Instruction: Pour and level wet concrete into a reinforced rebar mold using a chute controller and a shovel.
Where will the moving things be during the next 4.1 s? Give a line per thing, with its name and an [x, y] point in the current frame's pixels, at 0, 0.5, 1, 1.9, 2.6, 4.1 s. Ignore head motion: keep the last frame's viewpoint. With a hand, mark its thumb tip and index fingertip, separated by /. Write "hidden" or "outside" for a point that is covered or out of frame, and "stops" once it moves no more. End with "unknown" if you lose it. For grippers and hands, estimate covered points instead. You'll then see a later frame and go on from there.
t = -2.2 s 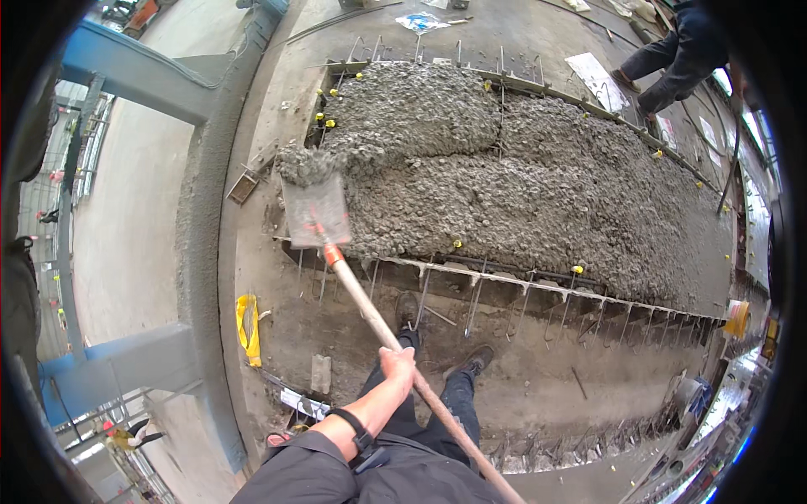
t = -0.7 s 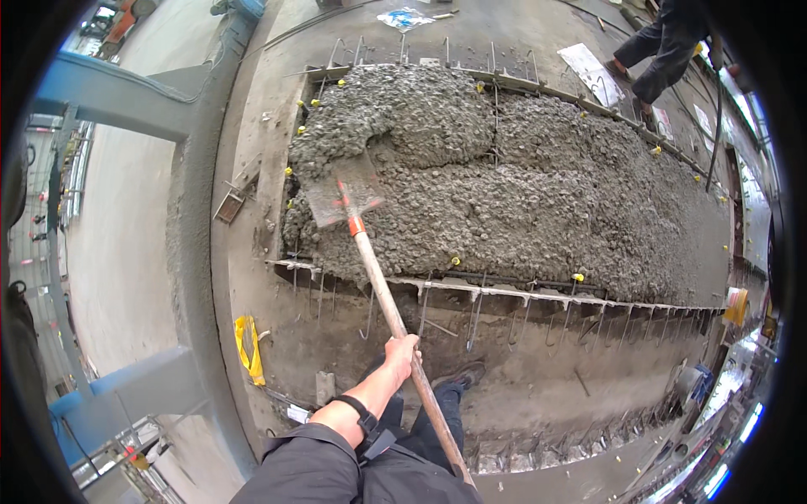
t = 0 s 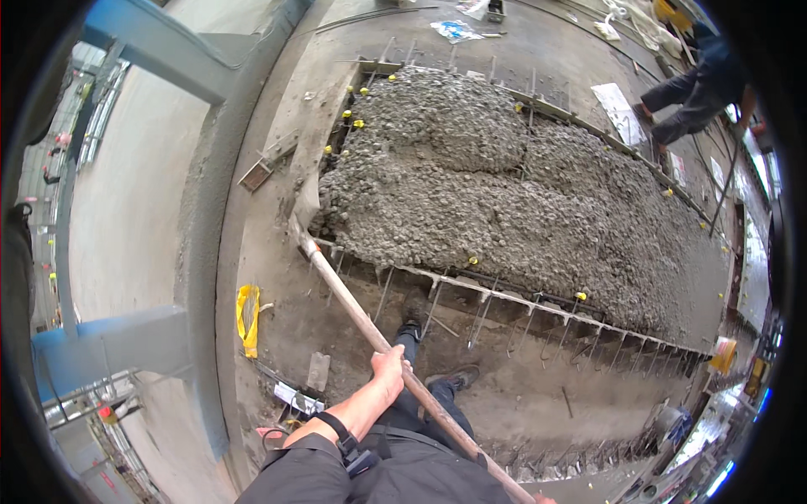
long wooden-handled shovel: [376, 340] [401, 332] [461, 323] [420, 233] [458, 280] [385, 195]
left hand: [398, 338]/[390, 343] [411, 339]/[406, 343] [492, 363]/[485, 367] [440, 249]/[435, 257] [488, 320]/[482, 325] [405, 195]/[395, 199]
right hand: outside/[531, 497] [485, 459]/[496, 451] outside [445, 486]/[452, 483] outside [468, 429]/[475, 424]

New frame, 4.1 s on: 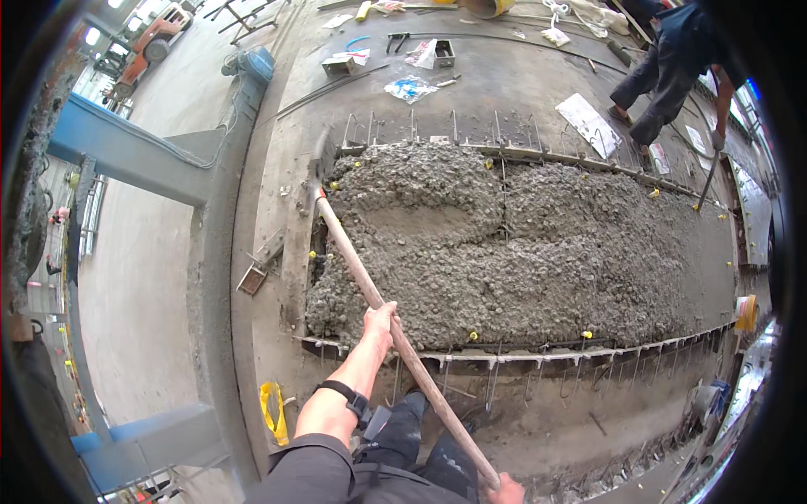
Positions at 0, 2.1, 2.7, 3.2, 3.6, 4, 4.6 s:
long wooden-handled shovel: [378, 306] [462, 326] [452, 391] [477, 415] [451, 362] [438, 364] [377, 384]
left hand: [397, 303]/[389, 307] [488, 372]/[479, 371] [466, 412]/[451, 409] [502, 448]/[495, 452] [465, 373]/[463, 374] [456, 378]/[450, 378] [398, 386]/[386, 387]
right hand: [492, 491]/[499, 485] outside outside outside outside outside outside

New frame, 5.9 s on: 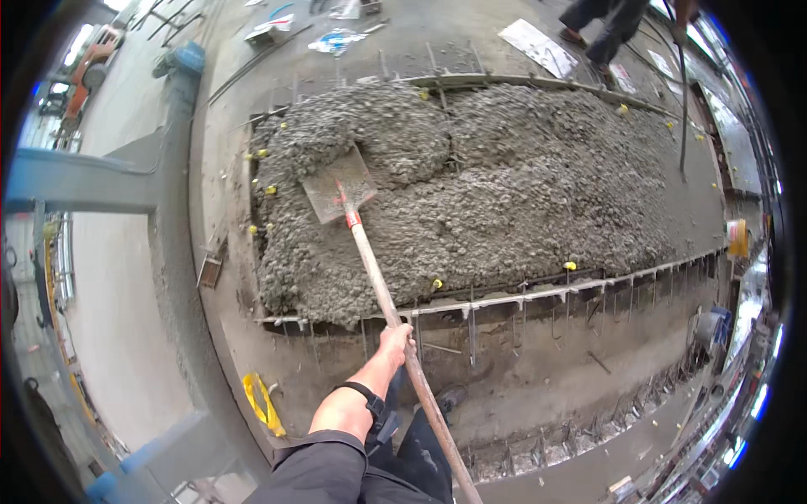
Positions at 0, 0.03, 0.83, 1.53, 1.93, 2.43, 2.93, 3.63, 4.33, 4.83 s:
long wooden-handled shovel: [391, 315] [390, 318] [333, 362] [371, 425] [375, 385] [358, 377] [351, 368] [345, 337] [369, 334] [415, 346]
left hand: [410, 325]/[405, 326] [410, 329]/[405, 330] [348, 360]/[346, 366] [405, 422]/[403, 426] [399, 398]/[395, 401] [377, 384]/[374, 388] [378, 377]/[375, 380] [364, 338]/[358, 344] [394, 344]/[389, 347] [441, 363]/[432, 362]
right hand: outside outside [514, 503]/[519, 497] outside outside outside outside outside outside/[495, 503] outside

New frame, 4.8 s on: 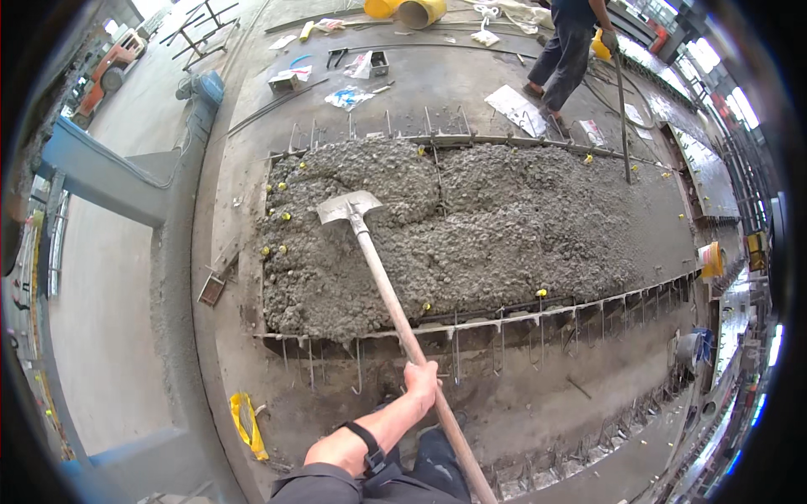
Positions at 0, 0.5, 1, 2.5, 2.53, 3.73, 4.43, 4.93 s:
long wooden-handled shovel: [411, 344] [438, 310] [485, 380] [421, 319] [420, 314] [504, 409] [546, 392] [552, 378]
left hand: [434, 357]/[426, 359] [446, 315]/[433, 316] [502, 408]/[487, 407] [440, 333]/[435, 336] [440, 329]/[435, 332] [520, 411]/[508, 417] [560, 399]/[552, 402] [566, 378]/[558, 383]
right hand: outside [494, 485]/[507, 477] outside outside/[490, 499] [487, 503]/[491, 497] [621, 499]/[620, 494] [636, 477]/[639, 470] [630, 488]/[634, 483]

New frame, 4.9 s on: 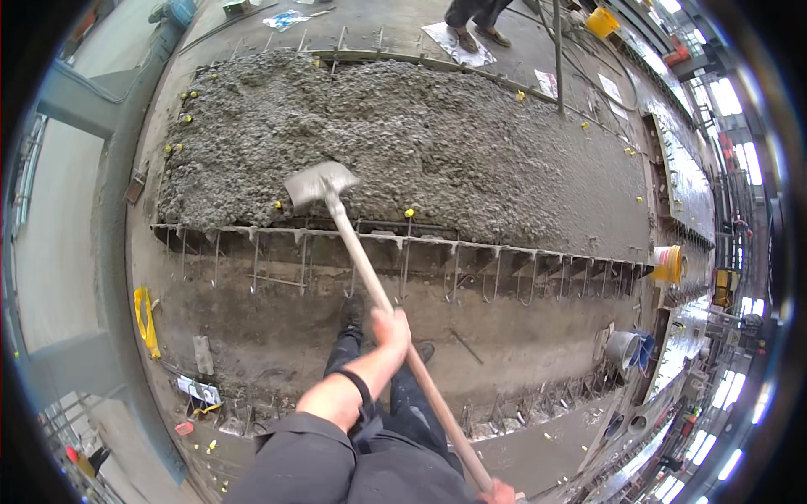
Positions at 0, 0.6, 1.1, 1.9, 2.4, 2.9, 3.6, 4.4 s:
long wooden-handled shovel: [383, 306] [426, 317] [437, 329] [468, 314] [424, 333] [447, 301] [404, 247] [392, 167]
left hand: [399, 311]/[390, 315] [441, 330]/[433, 332] [460, 343]/[453, 344] [502, 292]/[496, 293] [458, 350]/[453, 350] [478, 336]/[471, 342] [414, 261]/[410, 266] [416, 176]/[408, 180]
right hand: [482, 491]/[492, 487] [490, 492]/[492, 485] [485, 501]/[484, 497] outside outside outside [455, 500]/outside [464, 398]/[474, 394]

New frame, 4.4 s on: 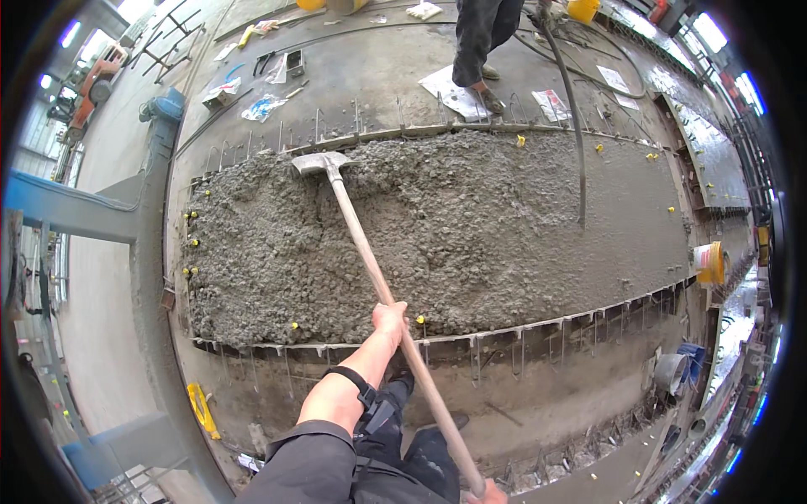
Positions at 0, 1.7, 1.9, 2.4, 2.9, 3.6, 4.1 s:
long wooden-handled shovel: [385, 297] [479, 360] [473, 347] [471, 328] [497, 334] [508, 359] [467, 408]
left hand: [410, 301]/[404, 305] [506, 418]/[503, 423] [494, 366]/[489, 372] [484, 335]/[480, 342] [510, 320]/[501, 319] [511, 363]/[505, 363] [483, 421]/[472, 418]
right hand: [470, 497]/[483, 489] outside outside outside outside outside outside

